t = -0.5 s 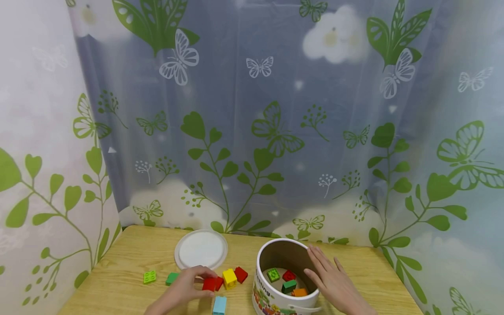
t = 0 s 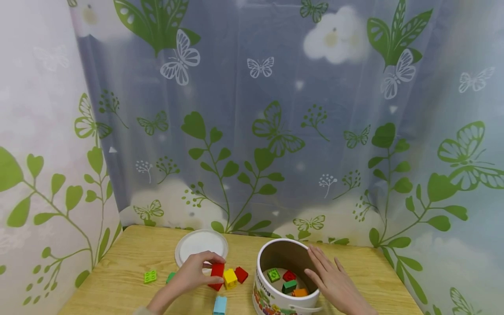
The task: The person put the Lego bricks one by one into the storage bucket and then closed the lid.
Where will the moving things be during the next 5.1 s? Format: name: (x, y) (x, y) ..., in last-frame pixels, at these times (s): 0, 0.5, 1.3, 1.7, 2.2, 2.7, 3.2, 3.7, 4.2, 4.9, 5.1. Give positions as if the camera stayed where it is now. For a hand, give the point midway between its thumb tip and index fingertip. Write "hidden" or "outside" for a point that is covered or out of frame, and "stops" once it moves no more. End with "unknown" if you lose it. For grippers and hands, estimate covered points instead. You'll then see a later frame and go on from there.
red Lego brick: (217, 270) (236, 257) (279, 256) (281, 260) (274, 285) stops
light blue Lego brick: (220, 305) (220, 305) (220, 305) (220, 305) (220, 305) (220, 305) (220, 305) (220, 305) (221, 304) (224, 288) (227, 281)
left hand: (227, 265) (245, 253) (285, 253) (288, 256) (285, 246) (263, 238) (247, 252) (235, 280) (229, 296) (232, 284) (235, 276)

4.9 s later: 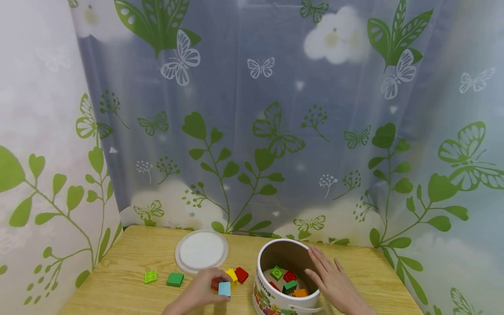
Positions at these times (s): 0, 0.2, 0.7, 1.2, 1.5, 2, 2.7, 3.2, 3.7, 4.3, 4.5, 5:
light blue Lego brick: (224, 289) (227, 281) (238, 265) (257, 254) (269, 251) (281, 257) (282, 284) stops
left hand: (232, 284) (235, 276) (246, 261) (263, 250) (275, 247) (286, 255) (287, 249) (268, 236) (231, 232) (184, 239) (173, 248) (164, 264)

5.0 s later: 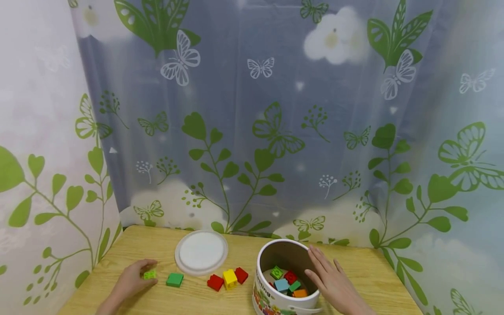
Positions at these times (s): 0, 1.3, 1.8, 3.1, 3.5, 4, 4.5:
lime green Lego brick: (150, 275) (175, 254) (193, 249) (272, 247) (278, 255) (269, 276) (269, 276)
left hand: (163, 265) (186, 248) (204, 244) (277, 243) (282, 250) (282, 251) (270, 237)

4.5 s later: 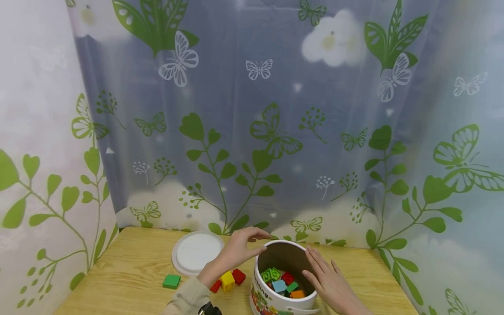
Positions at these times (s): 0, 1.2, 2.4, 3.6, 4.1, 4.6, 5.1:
green Lego brick: (172, 282) (172, 282) (171, 281) (197, 257) (224, 249) (256, 248) (275, 255)
left hand: (268, 238) (198, 248) (183, 276) (208, 252) (233, 244) (264, 243) (281, 251)

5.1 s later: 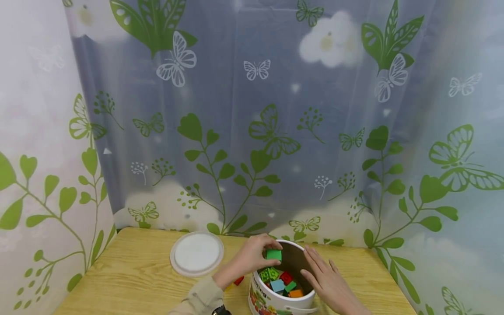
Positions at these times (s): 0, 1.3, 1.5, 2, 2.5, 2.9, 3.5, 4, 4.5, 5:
green Lego brick: (273, 255) (274, 285) stops
red Lego brick: (211, 284) (211, 284) (211, 284) (211, 284) (211, 284) (211, 288) (211, 284) (216, 269) (230, 257) (260, 249)
left hand: (279, 251) (254, 237) (244, 240) (227, 257) (219, 274) (218, 283) (219, 279) (224, 264) (238, 253) (265, 245)

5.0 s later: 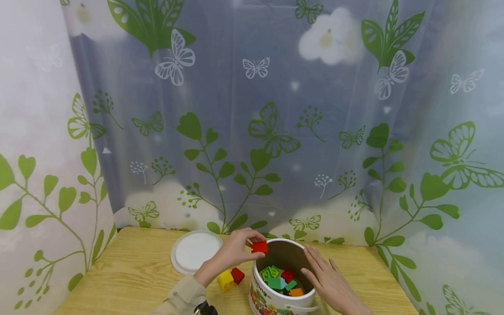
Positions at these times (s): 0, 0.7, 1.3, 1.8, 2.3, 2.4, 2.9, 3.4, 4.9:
red Lego brick: (260, 248) (283, 254) (283, 268) stops
yellow Lego brick: (225, 280) (225, 280) (225, 280) (225, 280) (225, 280) (225, 280) (225, 280) (226, 277) (248, 244)
left hand: (265, 244) (287, 250) (284, 243) (268, 235) (247, 241) (244, 245) (233, 266) (231, 272) (253, 240)

